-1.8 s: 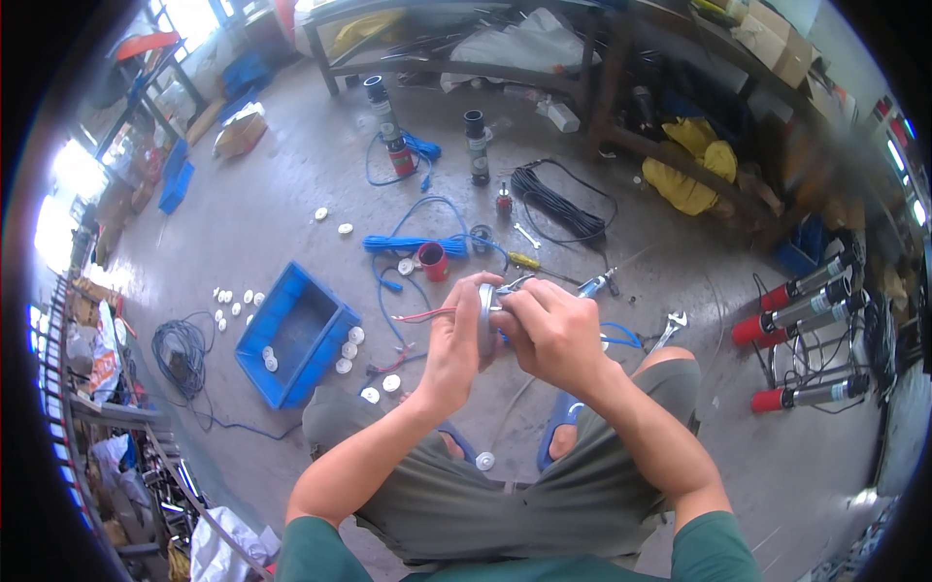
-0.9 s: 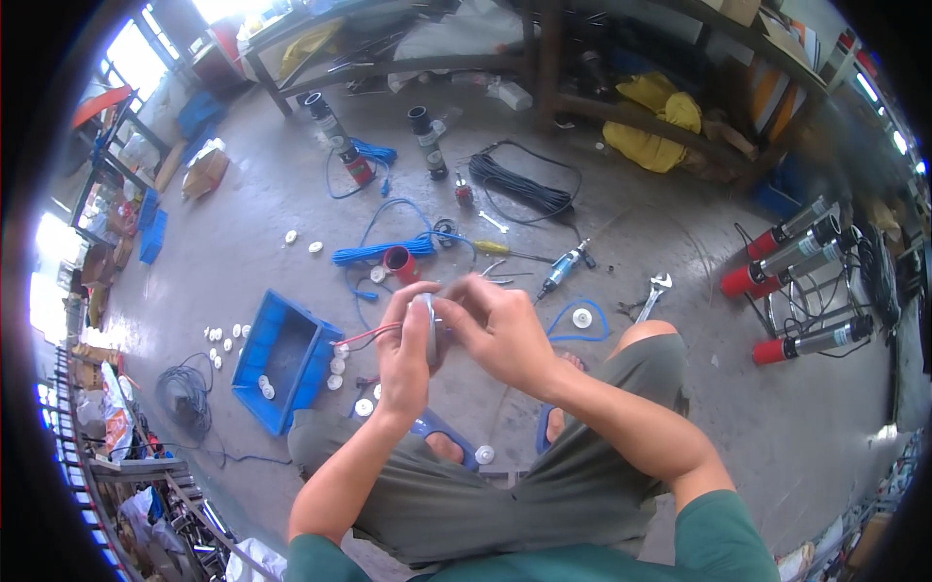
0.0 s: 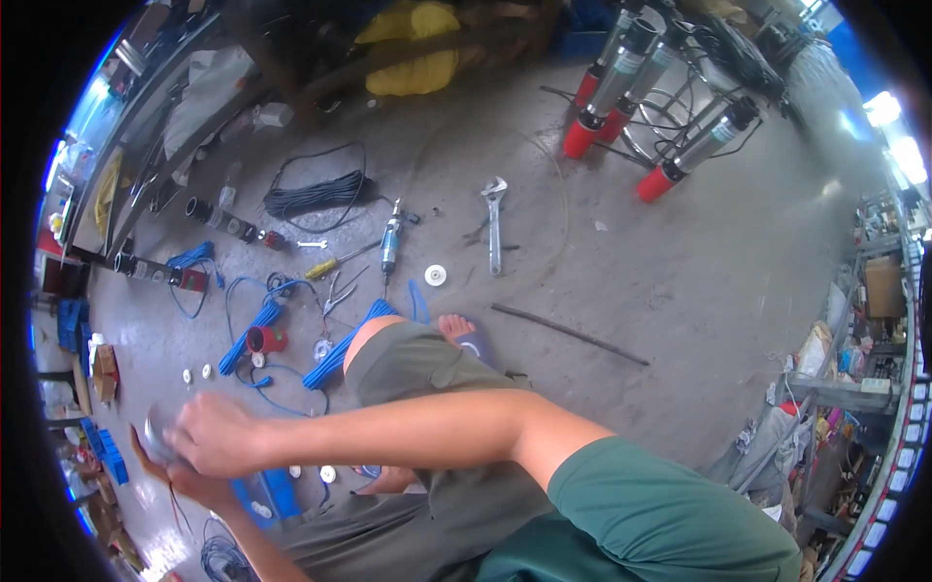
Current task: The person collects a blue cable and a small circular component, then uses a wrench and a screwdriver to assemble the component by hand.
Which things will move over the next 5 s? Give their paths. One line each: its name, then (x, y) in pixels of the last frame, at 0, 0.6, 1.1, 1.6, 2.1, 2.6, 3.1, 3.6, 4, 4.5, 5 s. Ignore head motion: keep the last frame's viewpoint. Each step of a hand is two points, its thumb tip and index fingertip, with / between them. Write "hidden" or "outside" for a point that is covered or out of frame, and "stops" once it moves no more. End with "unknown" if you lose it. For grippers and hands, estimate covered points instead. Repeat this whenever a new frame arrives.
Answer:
round metal motor end cap with wires: (160, 435) (243, 409) (228, 427) (225, 420) (167, 420) (194, 468) (201, 466) (208, 468) (189, 465) (195, 470) (181, 472)
blue power cable: (344, 349) (313, 340) (316, 345) (306, 337) (193, 370) (218, 434) (219, 442) (225, 445) (207, 427) (230, 441) (205, 425)
large adjustable wrench: (494, 224) (494, 224) (494, 224) (507, 206) (156, 335) (227, 464) (224, 465) (230, 475) (252, 486) (231, 466) (230, 463)
left hand: (175, 459)/(166, 434) (211, 375)/(243, 375) (198, 415)/(211, 396) (199, 405)/(208, 395) (134, 423)/(142, 402) (159, 458)/(171, 447) (169, 444)/(183, 437) (173, 444)/(187, 438) (162, 457)/(167, 448) (157, 448)/(172, 443) (150, 467)/(156, 458)
right hand: (184, 432)/(199, 442) (266, 424)/(262, 412) (336, 213)/(342, 201) (511, 220)/(514, 223) (237, 217)/(268, 238) (253, 426)/(261, 418) (253, 435)/(251, 418) (255, 441)/(254, 423) (246, 452)/(284, 474) (251, 450)/(274, 439) (252, 453)/(277, 457)

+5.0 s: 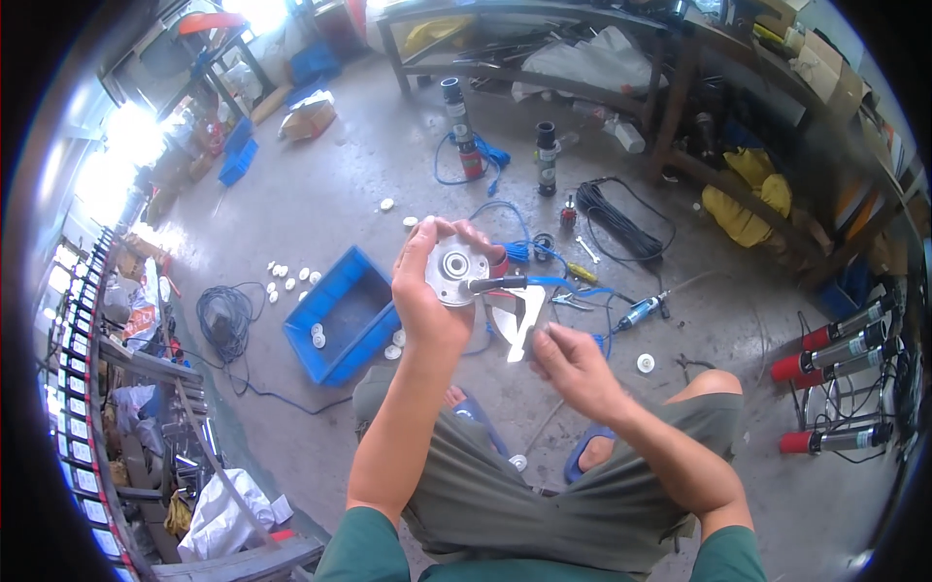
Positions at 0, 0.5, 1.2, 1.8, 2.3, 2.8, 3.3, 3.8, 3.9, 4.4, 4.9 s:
round metal motor end cap with wires: (456, 269) (485, 283) (469, 275) (479, 277) (481, 278) (483, 277) (497, 274) (482, 275) (487, 277) (494, 272) (500, 277)
blue power cable: (553, 282) (576, 314) (568, 274) (582, 321) (581, 295) (584, 321) (587, 292) (577, 331) (583, 328) (588, 291) (599, 321)
large adjustable wrench: (520, 323) (528, 324) (531, 367) (523, 331) (519, 372) (525, 329) (525, 376) (526, 334) (530, 331) (528, 376) (538, 328)
left hand: (424, 225)/(448, 231) (467, 236)/(491, 245) (444, 238)/(458, 236) (441, 234)/(470, 239) (433, 243)/(463, 243) (460, 228)/(483, 241) (464, 237)/(486, 244) (459, 226)/(482, 240) (467, 229)/(490, 244) (468, 234)/(488, 250) (475, 228)/(499, 245)
right hand: (532, 336)/(529, 357) (527, 337)/(535, 346) (527, 334)/(521, 374) (535, 341)/(529, 365) (519, 347)/(509, 394) (538, 344)/(536, 363) (527, 337)/(514, 387) (542, 346)/(537, 373) (543, 348)/(544, 370) (531, 344)/(514, 385) (546, 339)/(548, 367)

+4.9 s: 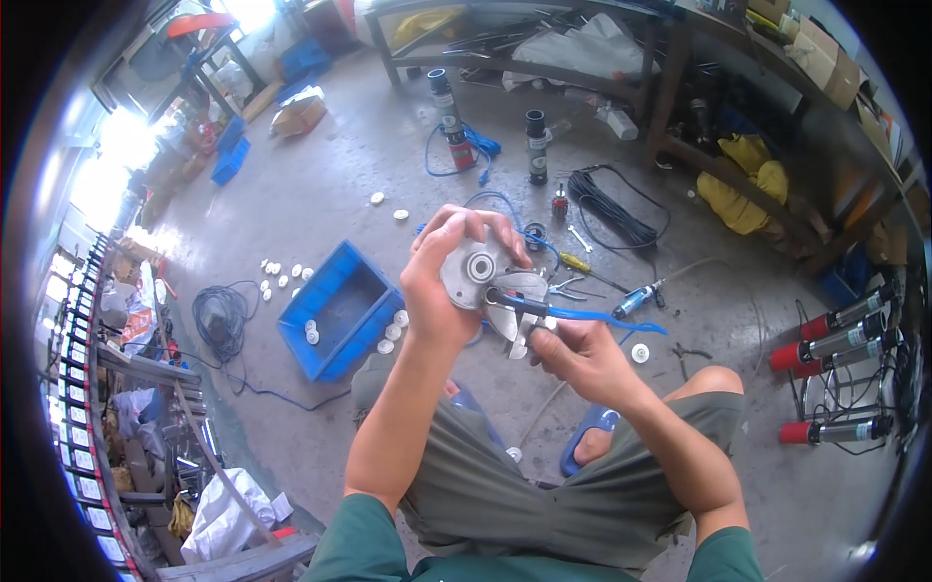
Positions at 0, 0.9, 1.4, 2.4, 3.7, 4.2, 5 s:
round metal motor end cap with wires: (478, 271) (453, 255) (474, 271) (490, 270) (455, 257) (467, 281) (427, 226)
blue power cable: (582, 316) (564, 293) (583, 309) (576, 297) (573, 286) (574, 329) (534, 236)
large adjustable wrench: (523, 322) (522, 331) (532, 333) (510, 384) (525, 353) (519, 334) (522, 357)
left hand: (450, 220)/(476, 237) (414, 209)/(442, 219) (437, 229)/(463, 240) (474, 227)/(488, 240) (410, 211)/(436, 228) (432, 227)/(459, 251) (403, 188)/(419, 204)
right hand: (529, 334)/(533, 362) (533, 342)/(521, 372) (543, 341)/(539, 372) (521, 335)/(499, 385) (535, 348)/(522, 386) (530, 344)/(531, 368) (527, 339)/(513, 381)

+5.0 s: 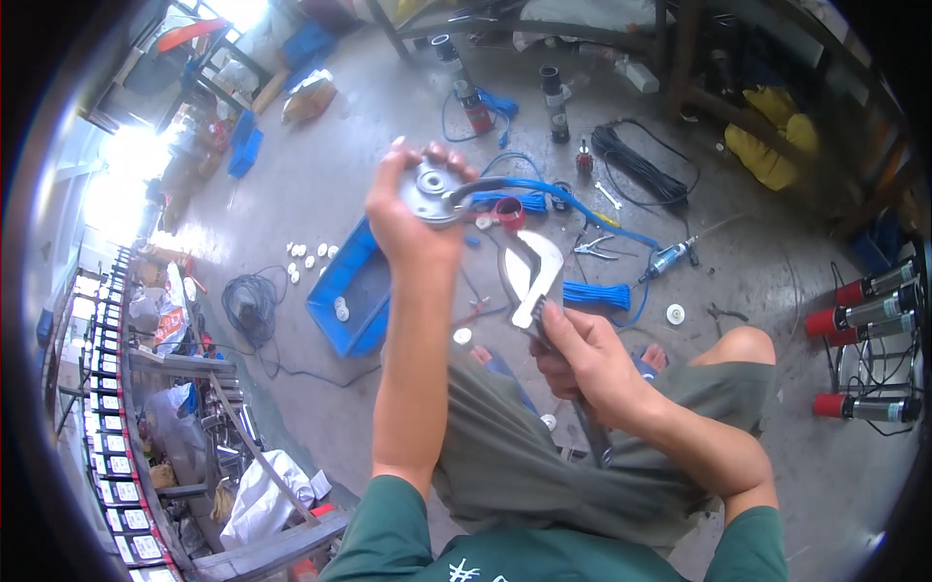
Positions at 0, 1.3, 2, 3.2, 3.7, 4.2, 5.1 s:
round metal motor end cap with wires: (433, 189) (514, 208) (499, 237) (540, 249) (476, 170) (477, 176) (586, 321)
blue power cable: (550, 191) (622, 236) (608, 294) (619, 268) (602, 299) (594, 240) (499, 288)
large adjustable wrench: (545, 323) (568, 333) (555, 300) (542, 376) (786, 313) hidden hidden
left hand: (403, 153)/(422, 167) (490, 161)/(508, 178) (481, 175)/(500, 200) (534, 212)/(544, 223) (474, 154)/(483, 149) (475, 173)/(491, 152) (588, 275)/(613, 268)
right hand: (549, 304)/(537, 350) (565, 283)/(551, 327) (571, 311)/(570, 332) (551, 299)/(532, 325) (800, 251)/(798, 266) (738, 398)/(744, 409) (612, 355)/(592, 341)

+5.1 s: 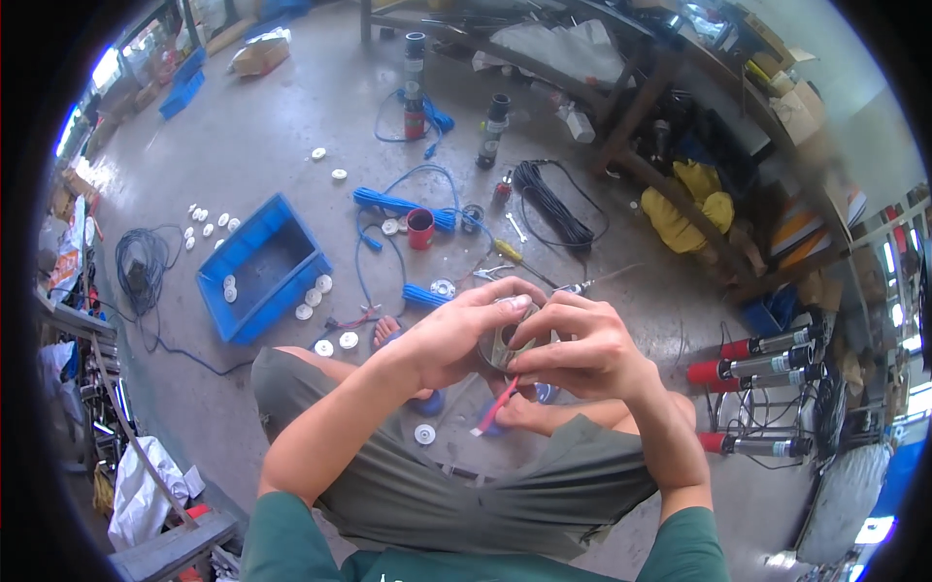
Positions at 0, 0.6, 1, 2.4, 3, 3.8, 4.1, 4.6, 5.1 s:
round metal motor end cap with wires: (513, 340) (515, 327) (547, 318) (547, 359) (527, 375) (528, 343) (530, 325) (549, 348) (543, 350)
blue power cable: (428, 297) (450, 279) hidden (488, 304) (486, 303) (526, 295) (522, 295) (516, 295) (494, 296)
left hand: (521, 298)/(540, 296) (471, 248)/(527, 287) (521, 309)/(508, 296) (542, 387)/(561, 305) (512, 404)/(538, 353) (525, 385)/(535, 306) (532, 370)/(533, 283) (527, 341)/(554, 310) (507, 305)/(542, 313)
right hand: (534, 375)/(521, 360) (537, 314)/(530, 311) (555, 307)/(556, 295) (551, 338)/(552, 322) (535, 350)/(541, 338) (551, 321)/(560, 307) (566, 307)/(566, 295) (558, 344)/(555, 330) (559, 319)/(563, 310)

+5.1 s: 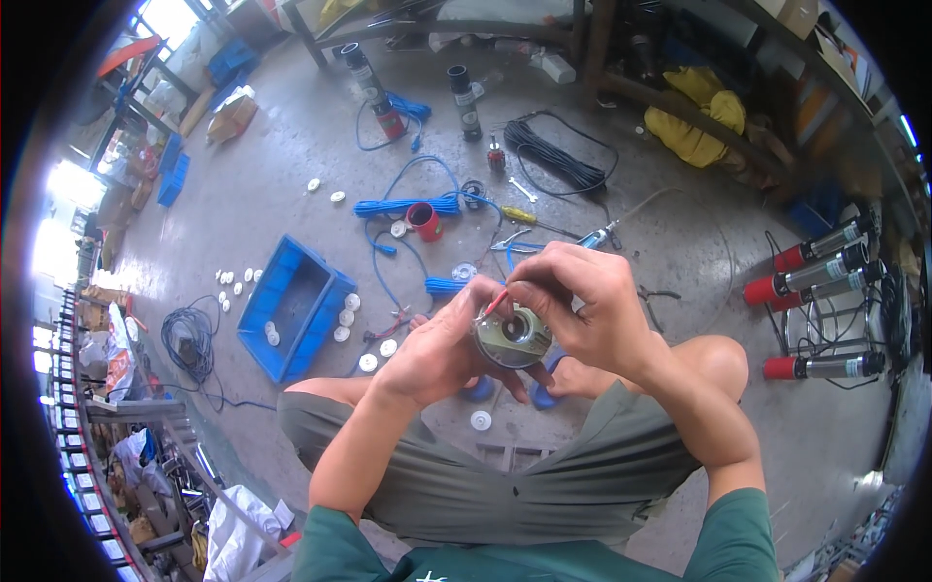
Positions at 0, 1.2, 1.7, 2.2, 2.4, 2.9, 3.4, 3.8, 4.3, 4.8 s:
round metal motor end cap with wires: (513, 332) (518, 323) (509, 318) (500, 317) (494, 315) (484, 325) (497, 339) (502, 333) stops
blue power cable: (447, 287) (454, 289) (444, 289) (437, 288) (426, 289) (412, 296) (416, 299) (429, 296) (414, 296) (425, 295)
left hand: (461, 293)/(510, 288) (494, 311)/(510, 314) (475, 308)/(493, 315) (458, 305)/(488, 309) (432, 285)/(480, 306) (433, 284)/(460, 318) (463, 315)/(490, 335) (480, 326)/(493, 324) (447, 296)/(497, 267) (458, 294)/(505, 284)
right hand: (517, 295)/(519, 282) (530, 267)/(531, 265) (522, 286)/(530, 253) (518, 290)/(523, 269) (524, 289)/(522, 273) (522, 281)/(530, 263) (498, 289)/(500, 282) (494, 289)/(505, 283) (512, 277)/(522, 271) (520, 301)/(527, 294)

